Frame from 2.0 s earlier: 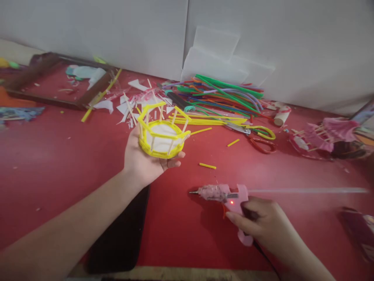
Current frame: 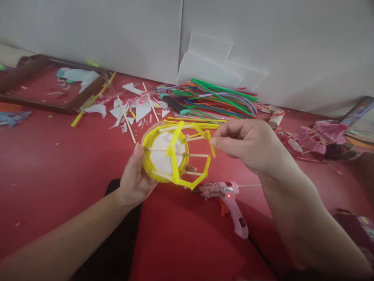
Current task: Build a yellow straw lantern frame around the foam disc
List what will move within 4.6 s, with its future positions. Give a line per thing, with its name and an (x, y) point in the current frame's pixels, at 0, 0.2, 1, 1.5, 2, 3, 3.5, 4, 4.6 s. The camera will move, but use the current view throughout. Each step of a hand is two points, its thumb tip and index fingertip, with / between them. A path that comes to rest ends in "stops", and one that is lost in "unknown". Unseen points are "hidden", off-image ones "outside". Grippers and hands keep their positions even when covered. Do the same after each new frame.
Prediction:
short yellow straw piece: (212, 144) (210, 146) (208, 145) (207, 144) (204, 142) (204, 142) (206, 145) (210, 150) (211, 152)
left hand: (136, 140)/(174, 129) (137, 140)/(173, 133) (138, 140)/(177, 136) (137, 138)/(176, 130) (139, 130)/(166, 118) (135, 131)/(166, 119) (134, 133)/(170, 125) (133, 130)/(171, 128) (137, 132)/(169, 126)
right hand: (210, 142)/(215, 147) (209, 144)/(214, 148) (207, 143)/(212, 148) (203, 148)/(211, 153) (203, 149)/(212, 148) (199, 154)/(211, 153) (207, 147)/(217, 147) (207, 137)/(210, 139) (205, 138)/(211, 141)

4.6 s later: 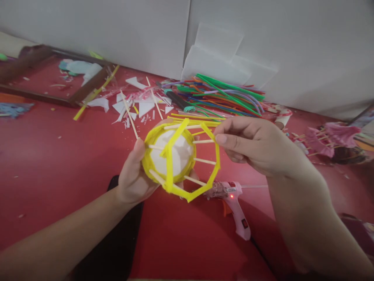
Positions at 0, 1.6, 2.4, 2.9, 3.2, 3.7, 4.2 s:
yellow straw lantern frame with foam disc: (179, 158) (179, 158) (180, 159) (177, 156) (176, 154) (167, 140) (166, 139)
short yellow straw piece: (217, 151) (218, 153) (219, 154) (216, 151) (214, 149) (201, 132) (199, 130)
right hand: (212, 136)/(217, 140) (213, 136)/(217, 138) (218, 127)/(219, 137) (226, 112)/(238, 137) (224, 121)/(227, 124) (215, 125)/(222, 119) (213, 134)/(222, 128)

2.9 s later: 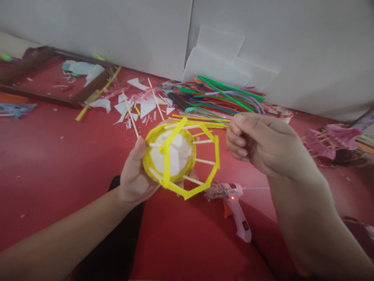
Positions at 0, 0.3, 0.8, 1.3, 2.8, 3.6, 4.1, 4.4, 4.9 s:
yellow straw lantern frame with foam disc: (178, 157) (177, 155) (168, 141) (168, 140) (175, 156) (191, 172) (194, 174) stops
short yellow straw piece: (217, 152) (215, 150) (202, 133) (201, 131) (214, 152) (228, 173) (230, 174) stops
left hand: (139, 125)/(175, 122) (138, 130)/(175, 123) (145, 126)/(174, 124) (141, 123)/(171, 121) (143, 132)/(178, 135) (163, 147)/(190, 131) (163, 151)/(198, 141) (153, 149)/(192, 153) (150, 149)/(191, 153)
right hand: (228, 114)/(240, 139) (226, 123)/(229, 126) (217, 127)/(223, 120) (215, 136)/(223, 129) (172, 114)/(169, 89) (226, 179)/(224, 180) (225, 183)/(225, 182) (227, 183)/(226, 179) (227, 182)/(231, 179)

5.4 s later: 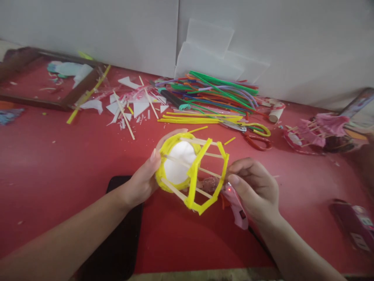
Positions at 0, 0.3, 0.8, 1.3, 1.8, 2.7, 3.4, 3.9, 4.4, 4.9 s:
yellow straw lantern frame with foam disc: (189, 170) (191, 172) (189, 172) (181, 157) (169, 143) (167, 154) (174, 140) (167, 138) (170, 153) (170, 159)
pink hot glue gun: (228, 191) (228, 191) (228, 191) (228, 191) (228, 191) (228, 191) (228, 191) (255, 156) (253, 171) (248, 186)
short yellow straw piece: (225, 168) (226, 171) (225, 172) (217, 158) (200, 144) (197, 147) (205, 141) (197, 134) (199, 158) (199, 163)
left hand: (156, 148)/(189, 132) (159, 148)/(189, 129) (151, 146)/(192, 153) (147, 132)/(184, 137) (144, 126)/(173, 124) (149, 129)/(180, 130) (152, 136)/(176, 134) (128, 117)/(172, 129) (148, 128)/(173, 120) (148, 127)/(167, 112)
right hand: (226, 176)/(232, 175) (234, 176)/(236, 164) (229, 183)/(229, 160) (245, 177)/(241, 160) (245, 160)/(240, 163) (182, 112)/(197, 125) (238, 209)/(246, 204) (239, 173)/(245, 181) (228, 178)/(229, 179) (234, 186)/(228, 180)

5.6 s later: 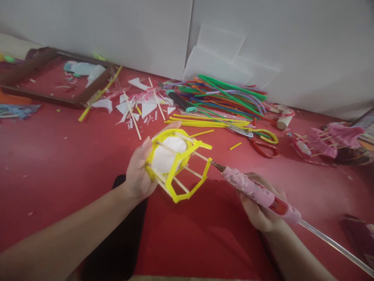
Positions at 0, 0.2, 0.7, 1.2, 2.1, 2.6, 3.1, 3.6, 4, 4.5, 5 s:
yellow straw lantern frame with foam disc: (176, 162) (176, 163) (176, 163) (184, 165) (179, 164) (179, 165) (178, 165) (177, 164) (166, 142) stops
pink hot glue gun: (260, 194) (261, 194) (261, 194) (272, 183) (263, 183) (261, 183) (263, 182) (257, 169) (233, 177) (227, 188) (225, 187)
short yellow straw piece: (207, 169) (207, 169) (207, 169) (214, 178) (205, 185) (205, 185) (204, 186) (204, 185) (192, 153) (193, 149) (194, 151)
left hand: (164, 134)/(181, 116) (164, 135)/(181, 117) (166, 137)/(182, 119) (164, 136)/(192, 151) (153, 129)/(193, 137) (154, 128)/(193, 134) (161, 132)/(194, 137) (158, 131)/(193, 137) (142, 121)/(176, 125) (143, 122)/(176, 128) (144, 124)/(176, 129)
right hand: (243, 191)/(237, 189) (244, 192)/(237, 189) (245, 193)/(240, 193) (247, 188)/(244, 191) (243, 189)/(240, 190) (243, 188)/(242, 193) (244, 188)/(244, 192) (242, 184)/(241, 191) (228, 188)/(238, 212) (229, 191)/(248, 204) (238, 148)/(234, 148)

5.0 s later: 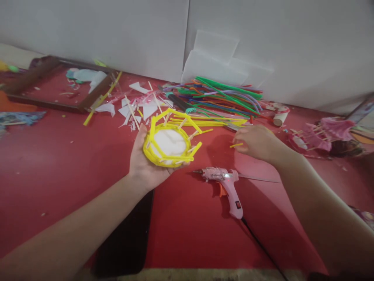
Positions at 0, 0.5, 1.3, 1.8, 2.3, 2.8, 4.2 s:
yellow straw lantern frame with foam disc: (170, 141) (170, 144) (175, 149) (173, 148) (173, 147) (173, 148) (172, 151)
short yellow straw piece: (195, 149) (199, 153) (203, 158) (202, 158) (202, 159) (202, 160) (202, 164)
short yellow straw piece: (236, 145) (226, 135) (207, 141) (206, 141) (202, 140) (201, 141) (205, 145)
left hand: (147, 125)/(177, 129) (138, 122)/(170, 125) (143, 127)/(175, 128) (136, 122)/(172, 127) (136, 123)/(169, 124) (137, 124)/(170, 127) (138, 125)/(172, 127)
right hand: (237, 145)/(234, 145) (223, 129)/(228, 135) (207, 137)/(212, 144) (207, 148)/(213, 132) (202, 162)/(195, 128) (203, 162)/(195, 129) (212, 144)/(203, 144)

